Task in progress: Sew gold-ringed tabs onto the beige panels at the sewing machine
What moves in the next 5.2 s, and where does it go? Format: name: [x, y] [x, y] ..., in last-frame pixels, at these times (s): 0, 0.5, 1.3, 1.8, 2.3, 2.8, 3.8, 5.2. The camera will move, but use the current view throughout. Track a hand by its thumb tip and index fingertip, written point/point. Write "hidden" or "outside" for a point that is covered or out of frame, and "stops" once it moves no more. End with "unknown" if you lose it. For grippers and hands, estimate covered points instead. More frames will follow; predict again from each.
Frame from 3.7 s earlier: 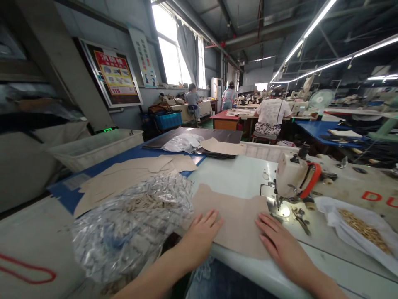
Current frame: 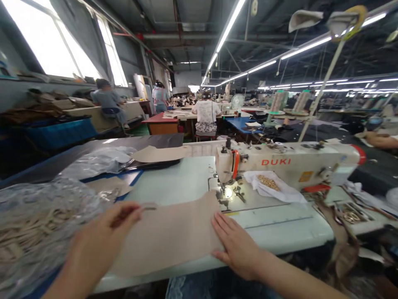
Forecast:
beige fabric panel: [169, 235] [172, 234] [181, 213] [180, 218] stops
small beige fabric tab: [146, 207] [203, 191] [205, 190] [207, 190] [208, 190] [208, 191] [209, 193] [212, 197]
small gold ring: hidden hidden hidden hidden [260, 175] [256, 183] [219, 197] [216, 196]
left hand: [152, 215]/[151, 212] [203, 189]/[202, 187] [205, 193]/[204, 191] [205, 193]/[205, 193] [206, 193]/[206, 193] [206, 193]/[206, 193] [208, 193]/[207, 194] [212, 198]/[210, 199]
right hand: [213, 254]/[211, 221] [210, 259]/[209, 222] [257, 196]/[251, 193] [258, 179]/[259, 182] [263, 177]/[258, 177] [259, 183]/[256, 181] [219, 198]/[220, 198] [217, 193]/[218, 195]

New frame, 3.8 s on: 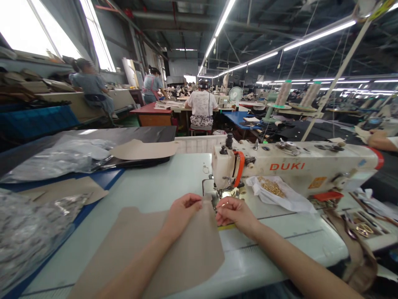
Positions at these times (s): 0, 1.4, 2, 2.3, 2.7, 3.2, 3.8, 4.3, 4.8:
small beige fabric tab: [205, 201] [208, 208] [210, 210] [211, 214] [210, 209] [206, 214] [207, 217] [209, 215] [211, 212]
small gold ring: [217, 208] [213, 207] [213, 209] [211, 214] [212, 208] [206, 213] [207, 215] [208, 214] [210, 210]
left hand: [203, 203]/[202, 202] [208, 209]/[205, 210] [210, 213]/[205, 211] [213, 214]/[208, 213] [213, 208]/[210, 207] [208, 217]/[203, 217] [208, 219]/[203, 216] [213, 217]/[204, 214] [212, 214]/[208, 214]
right hand: [217, 211]/[218, 209] [215, 205]/[216, 206] [214, 209]/[215, 210] [210, 214]/[213, 211] [212, 208]/[213, 206] [206, 221]/[209, 214] [211, 215]/[213, 220] [210, 215]/[212, 218] [212, 213]/[213, 219]

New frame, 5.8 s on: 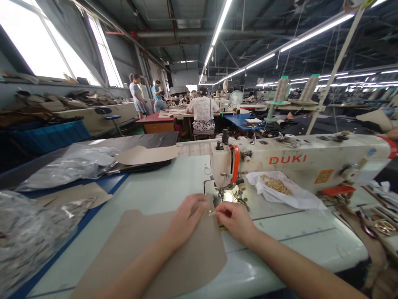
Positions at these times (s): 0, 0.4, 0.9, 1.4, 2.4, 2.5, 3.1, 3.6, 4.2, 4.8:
beige fabric panel: [157, 253] [159, 258] [159, 265] [160, 263] [161, 260] [161, 259] [163, 256] [163, 255] [164, 254] [163, 258]
left hand: [204, 206]/[206, 204] [206, 214]/[211, 209] [209, 214]/[214, 211] [214, 210]/[216, 218] [215, 211]/[216, 217] stops
right hand: [219, 215]/[216, 218] [221, 213]/[220, 215] [219, 212]/[220, 214] [220, 210]/[220, 214] [221, 231]/[221, 232] [222, 232]/[221, 233] [222, 233]/[219, 234] [222, 233]/[221, 234] [221, 232]/[220, 232] [221, 225]/[218, 223]

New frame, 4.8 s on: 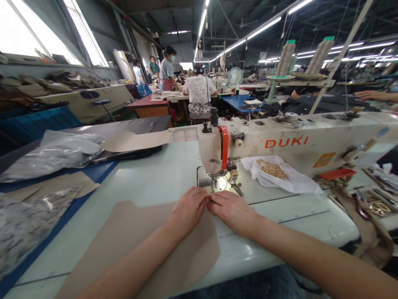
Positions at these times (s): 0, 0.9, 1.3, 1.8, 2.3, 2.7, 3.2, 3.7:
beige fabric panel: [149, 247] [165, 221] [164, 220] [165, 222] [164, 225] [163, 220] [164, 216] [164, 220]
small beige fabric tab: [209, 198] [215, 185] stops
left hand: [208, 198]/[210, 202] [214, 187]/[217, 188] [215, 185]/[216, 188] [214, 185]/[217, 187] [211, 191]/[216, 188] stops
right hand: [212, 212]/[210, 210] [219, 198]/[216, 196] [219, 196]/[216, 195] [219, 197]/[217, 196] [218, 204]/[217, 202] [217, 202]/[217, 201] stops

